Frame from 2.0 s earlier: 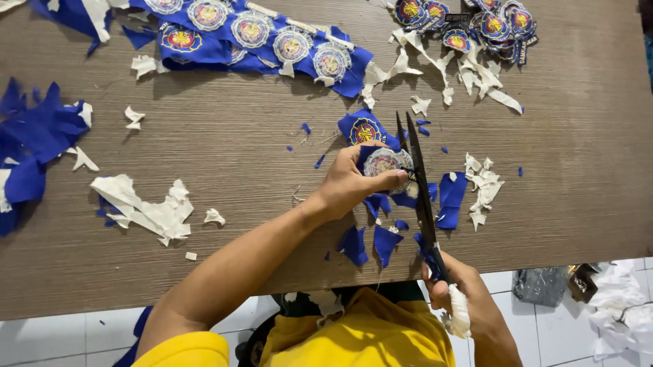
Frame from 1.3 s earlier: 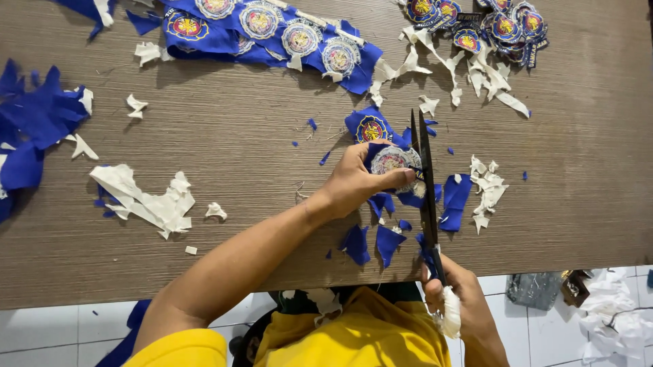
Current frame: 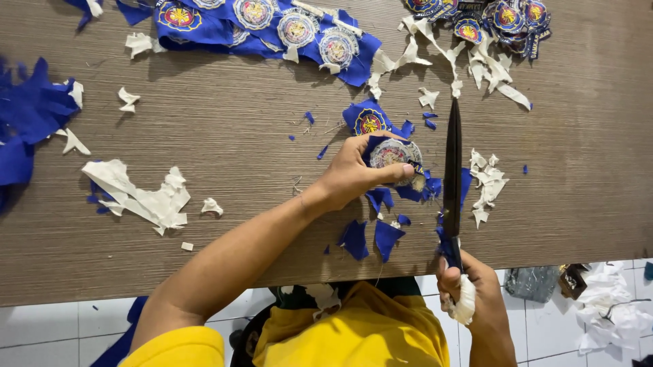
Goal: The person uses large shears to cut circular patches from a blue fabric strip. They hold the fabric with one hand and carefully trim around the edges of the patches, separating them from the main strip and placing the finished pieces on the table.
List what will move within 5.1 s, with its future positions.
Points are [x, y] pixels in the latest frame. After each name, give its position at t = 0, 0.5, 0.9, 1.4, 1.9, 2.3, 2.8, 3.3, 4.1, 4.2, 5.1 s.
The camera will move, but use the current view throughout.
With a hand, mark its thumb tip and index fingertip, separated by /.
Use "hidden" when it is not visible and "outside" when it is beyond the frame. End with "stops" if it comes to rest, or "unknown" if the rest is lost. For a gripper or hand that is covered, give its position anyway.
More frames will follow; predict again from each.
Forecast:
large black shears: [451, 216] [449, 219] [442, 222] [481, 175] [483, 169] [555, 177] [571, 212] [549, 207] [461, 259] [454, 264] [452, 249]
blue fabric piece with round embroidered patch: [394, 160] [390, 159] [387, 169] [397, 193] [411, 195] [447, 180] [454, 180] [440, 180] [420, 134] [422, 135] [438, 159]
left hand: [411, 172]/[404, 153] [406, 169]/[389, 144] [417, 186]/[398, 157] [416, 224]/[428, 133] [415, 223]/[421, 124] [425, 221]/[433, 185] [425, 212]/[425, 181] [423, 203]/[422, 179] [414, 165]/[411, 163] [415, 166]/[400, 165] [418, 189]/[403, 146]
right hand: [447, 263]/[441, 277] [441, 260]/[440, 274] [435, 263]/[440, 281] [425, 216]/[443, 223] [429, 210]/[445, 212] [462, 200]/[478, 208] [460, 200]/[480, 215] [448, 200]/[463, 217] [481, 316]/[446, 310] [458, 290]/[449, 308] [461, 304]/[465, 310]

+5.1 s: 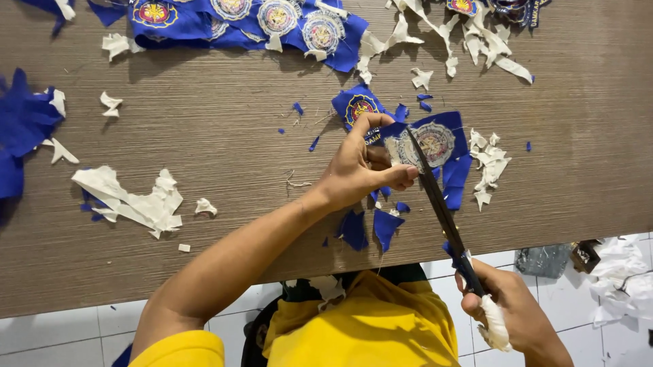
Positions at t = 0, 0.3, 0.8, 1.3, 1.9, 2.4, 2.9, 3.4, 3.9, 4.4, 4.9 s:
large black shears: [452, 234] [457, 237] [458, 240] [457, 240] [454, 239] [457, 249] [451, 237] [443, 242] [442, 232] [431, 212] [429, 211]
blue fabric piece with round embroidered patch: [430, 144] [430, 149] [431, 153] [429, 156] [431, 153] [423, 172] [422, 151] [413, 118] [415, 114] [418, 125] [420, 128]
left hand: [411, 176]/[393, 132] [410, 179]/[399, 132] [410, 182]/[400, 123] [407, 183]/[397, 116] [409, 184]/[398, 118] [396, 161]/[398, 165] [394, 159]/[393, 158] [387, 137]/[391, 120] [389, 138]/[390, 123] [396, 147]/[391, 133] [394, 147]/[391, 135]
right hand: [462, 290]/[468, 295] [470, 299]/[478, 298] [472, 301]/[485, 299] [476, 310]/[485, 299] [473, 300]/[465, 294] [479, 307]/[457, 292] [459, 288]/[455, 292] [447, 280]/[448, 289] [446, 280]/[442, 280] [431, 268]/[437, 271] [427, 271]/[441, 270]

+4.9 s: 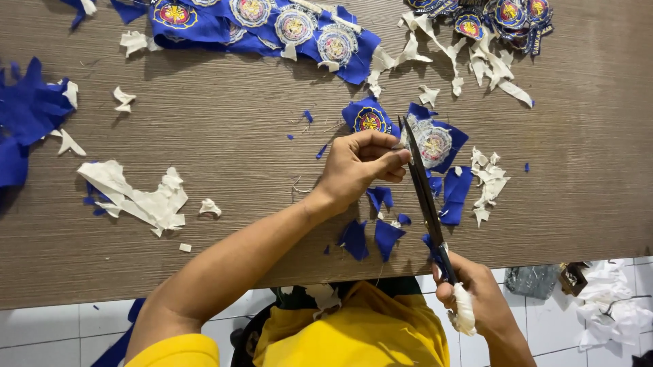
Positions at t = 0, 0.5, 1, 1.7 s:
blue fabric piece with round embroidered patch: [432, 144] [425, 139] [410, 126] [403, 139]
left hand: [405, 160]/[402, 148] [403, 158]/[400, 138] [406, 165]/[393, 171] [409, 163]/[406, 142]
right hand: [428, 284]/[442, 284] [427, 276]/[434, 283] [431, 282]/[418, 280] [445, 288]/[424, 283]

